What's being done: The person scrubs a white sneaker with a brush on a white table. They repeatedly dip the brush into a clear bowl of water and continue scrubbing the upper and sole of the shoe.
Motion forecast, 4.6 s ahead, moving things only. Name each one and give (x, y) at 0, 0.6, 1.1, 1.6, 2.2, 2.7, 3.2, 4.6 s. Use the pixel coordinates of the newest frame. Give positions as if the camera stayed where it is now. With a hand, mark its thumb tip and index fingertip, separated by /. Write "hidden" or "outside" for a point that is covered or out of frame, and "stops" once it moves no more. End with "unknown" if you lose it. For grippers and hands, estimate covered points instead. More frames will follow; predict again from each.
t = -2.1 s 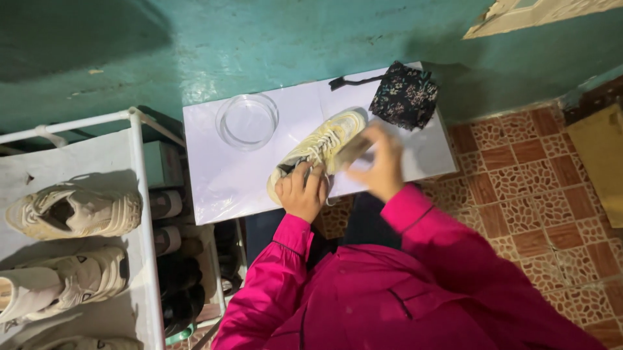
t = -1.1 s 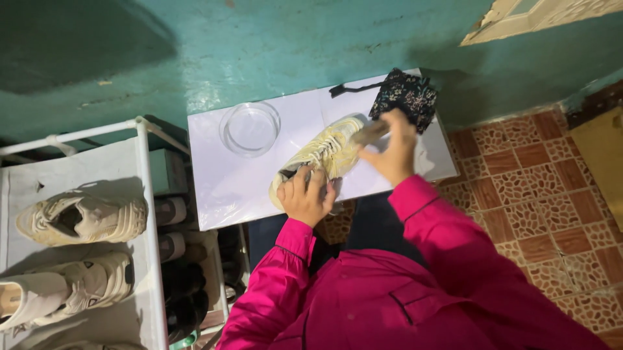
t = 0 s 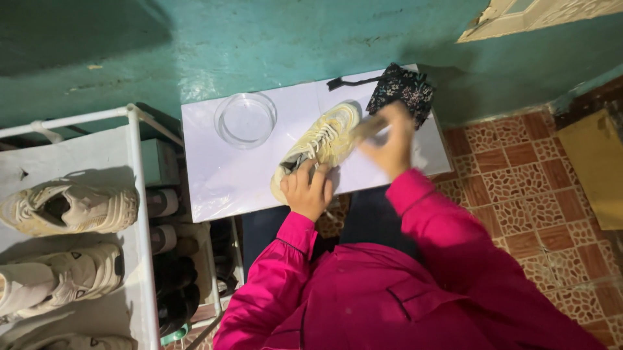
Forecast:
wooden scrub brush: (370, 127) (361, 127) (373, 125) (347, 158) (347, 156) (365, 142) (349, 158) (340, 152)
left hand: (323, 175)/(325, 167) (319, 177)/(317, 176) stops
right hand: (356, 136)/(375, 112) (350, 144)/(373, 110) (362, 135)/(386, 106) (340, 180)/(354, 147) (337, 178)/(352, 149) (356, 166)/(375, 131) (341, 182)/(353, 144) (334, 174)/(344, 136)

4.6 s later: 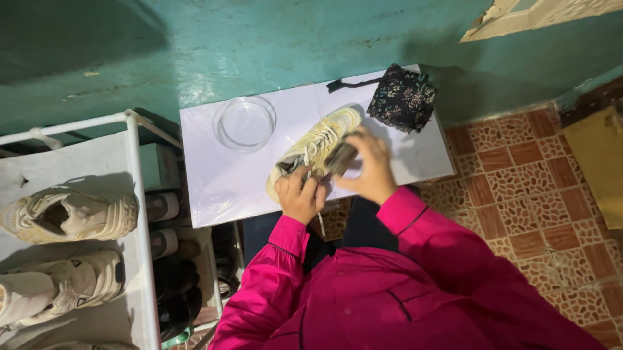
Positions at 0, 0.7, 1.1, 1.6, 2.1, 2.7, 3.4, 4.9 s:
wooden scrub brush: (342, 157) (370, 110) (367, 111) (388, 105) (355, 139) (361, 132) (372, 124) (383, 114)
right hand: (336, 179)/(345, 141) (356, 126)/(378, 94) (355, 125)/(374, 97) (376, 118)/(399, 86) (347, 154)/(360, 123) (355, 147)/(368, 116) (358, 135)/(377, 109) (365, 127)/(401, 98)

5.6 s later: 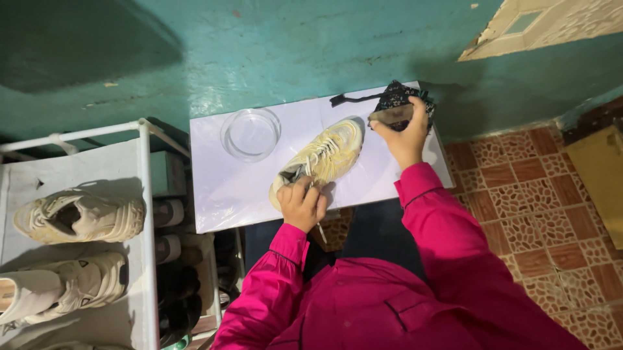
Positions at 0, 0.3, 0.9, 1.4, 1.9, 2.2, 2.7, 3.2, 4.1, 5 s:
wooden scrub brush: (391, 115) (361, 138) (380, 115) (351, 130) (362, 123) (370, 119) (382, 112) (354, 139) (366, 136) (370, 136)
right hand: (374, 125)/(411, 97) (349, 154)/(374, 116) (369, 124)/(388, 107) (341, 146)/(358, 116) (353, 138)/(371, 105) (358, 132)/(381, 100) (368, 122)/(395, 93) (345, 156)/(363, 124) (354, 149)/(373, 130) (357, 148)/(375, 132)

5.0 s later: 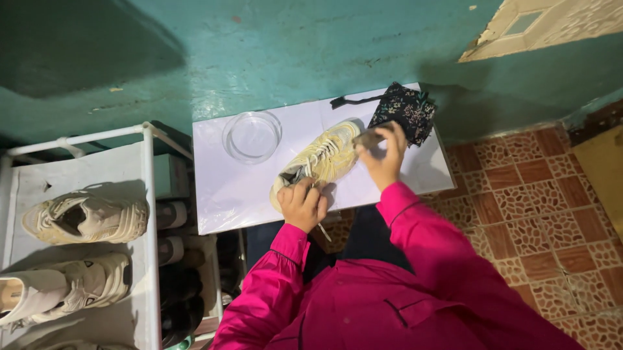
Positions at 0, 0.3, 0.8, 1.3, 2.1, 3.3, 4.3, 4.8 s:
wooden scrub brush: (371, 137) (343, 162) (364, 140) (355, 107) (245, 135) (250, 140) stops
right hand: (358, 149)/(376, 133) (332, 181)/(352, 149) (353, 152)/(375, 123) (348, 111)/(371, 87) (237, 154)/(248, 112) (246, 157)/(250, 118) (247, 159)/(254, 122) (246, 159)/(253, 122)

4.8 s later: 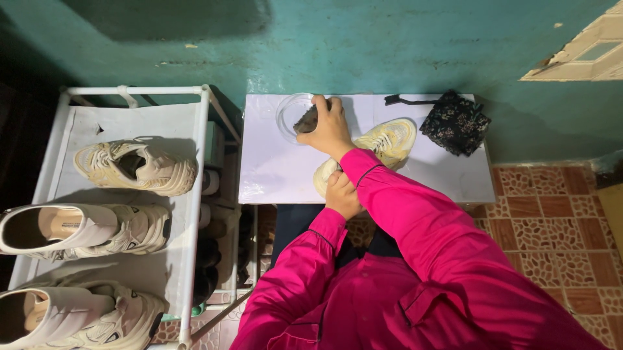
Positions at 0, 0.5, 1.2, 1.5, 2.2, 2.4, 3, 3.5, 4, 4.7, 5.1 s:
wooden scrub brush: (308, 119) (310, 119) (311, 118) (312, 118) (362, 86) (422, 84) (431, 126) (399, 154) (422, 142) (393, 158) (387, 158)
yellowed white lace-up sneaker: (373, 151) (373, 150) (374, 149) (374, 149) (363, 159) (368, 158) (374, 154) (372, 150) stops
left hand: (373, 187)/(364, 186) (373, 185)/(364, 185) (372, 185)/(365, 184) (373, 184)/(365, 184) (373, 187)/(375, 172) (373, 186)/(376, 172) (373, 183)/(378, 169) (370, 182)/(379, 168) (370, 183)/(373, 169) (366, 181)/(374, 175) (361, 180)/(371, 175)
right hand: (299, 139)/(314, 103) (301, 137)/(315, 103) (303, 136)/(316, 101) (305, 136)/(316, 99) (362, 88)/(387, 62) (456, 75)/(415, 83) (420, 130)/(448, 106) (385, 169)/(406, 142) (404, 156)/(434, 128) (381, 167)/(407, 137) (379, 169)/(402, 138)

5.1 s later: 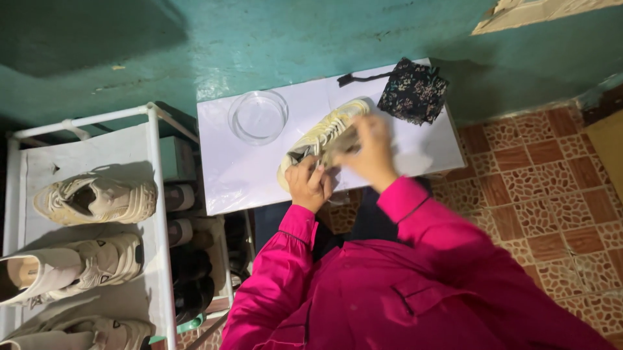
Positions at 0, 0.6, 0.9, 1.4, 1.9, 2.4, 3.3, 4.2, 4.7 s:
wooden scrub brush: (343, 143) (393, 106) (358, 131) (372, 112) (356, 112) (352, 114) (352, 116) (350, 139) (352, 137)
left hand: (322, 171)/(325, 165) (323, 169)/(322, 160) (311, 156)/(309, 139) (311, 159)/(311, 141) (309, 160)/(310, 143) (310, 158)/(311, 157) (328, 153)/(320, 156) (312, 160)/(317, 148) (310, 160)/(317, 146)
right hand: (337, 155)/(353, 120) (376, 116)/(403, 89) (349, 150)/(363, 112) (359, 129)/(381, 95) (345, 128)/(364, 94) (343, 130)/(360, 96) (340, 135)/(360, 95) (337, 155)/(359, 118) (340, 152)/(363, 116)

